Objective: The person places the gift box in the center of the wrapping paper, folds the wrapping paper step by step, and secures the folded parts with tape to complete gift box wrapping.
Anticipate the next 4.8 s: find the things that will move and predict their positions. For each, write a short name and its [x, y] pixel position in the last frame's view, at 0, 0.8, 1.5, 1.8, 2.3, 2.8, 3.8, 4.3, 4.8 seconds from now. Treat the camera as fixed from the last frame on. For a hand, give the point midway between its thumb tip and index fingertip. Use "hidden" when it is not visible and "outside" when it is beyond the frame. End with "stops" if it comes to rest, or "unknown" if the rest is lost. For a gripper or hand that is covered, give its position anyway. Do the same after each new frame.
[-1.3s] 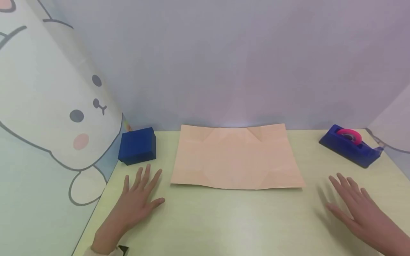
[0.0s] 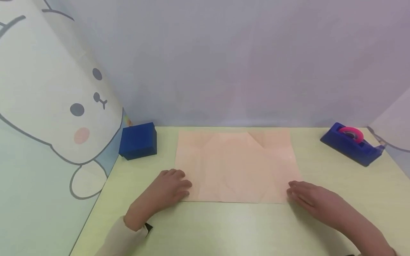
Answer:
peach and grey-green wrapping paper: [236, 166] [237, 167] [240, 170] [241, 174] [237, 170] stops
left hand: [189, 191] [215, 183] [210, 189] unknown
right hand: [292, 197] [255, 185] [272, 182] [245, 174] [265, 165] [267, 164] [244, 172] [255, 177] [260, 159]

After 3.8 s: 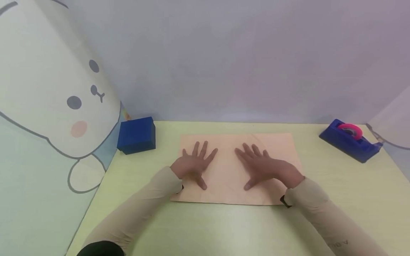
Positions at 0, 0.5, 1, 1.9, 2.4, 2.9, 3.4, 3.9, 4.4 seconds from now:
left hand: [212, 170] [206, 169] [219, 151] [206, 147] [220, 173] [195, 167] [213, 152] [196, 148] [146, 127]
right hand: [244, 168] [254, 173] [260, 155] [261, 150] [248, 172] [275, 170] [242, 149] [264, 149] [274, 170]

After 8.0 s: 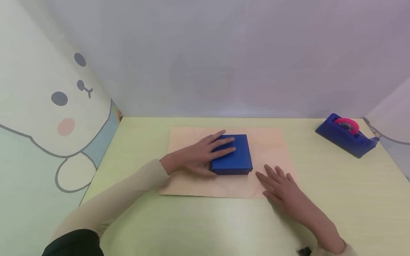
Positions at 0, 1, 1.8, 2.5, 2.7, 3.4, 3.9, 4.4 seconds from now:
left hand: [227, 162] [212, 157] [213, 157] [227, 165] stops
right hand: [261, 185] [248, 158] [250, 158] [248, 149] [280, 147] [291, 158] [277, 150] [271, 145]

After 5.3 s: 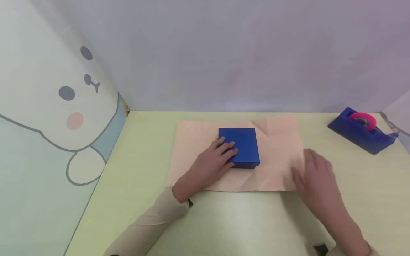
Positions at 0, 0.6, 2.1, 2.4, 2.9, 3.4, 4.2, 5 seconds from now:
left hand: [236, 160] [236, 159] [237, 160] [237, 159] [237, 158] [237, 157] [237, 158] [233, 152]
right hand: [298, 162] [263, 198] [286, 153] [288, 153] [288, 152] [289, 152] [289, 135] [238, 140]

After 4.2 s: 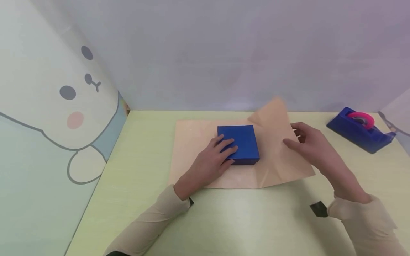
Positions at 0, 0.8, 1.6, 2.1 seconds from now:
right hand: [287, 134] [237, 139] [253, 118] [235, 117]

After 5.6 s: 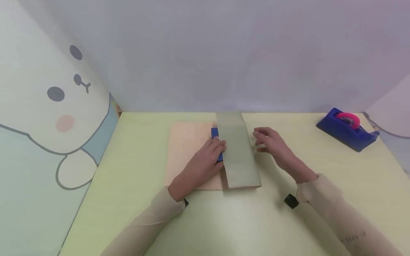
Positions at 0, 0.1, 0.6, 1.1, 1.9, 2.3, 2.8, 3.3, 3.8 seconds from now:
left hand: [224, 155] [224, 156] [227, 156] [218, 147] [207, 157] [169, 142] [168, 147] [176, 141] [202, 133]
right hand: [255, 129] [251, 139] [246, 142] stops

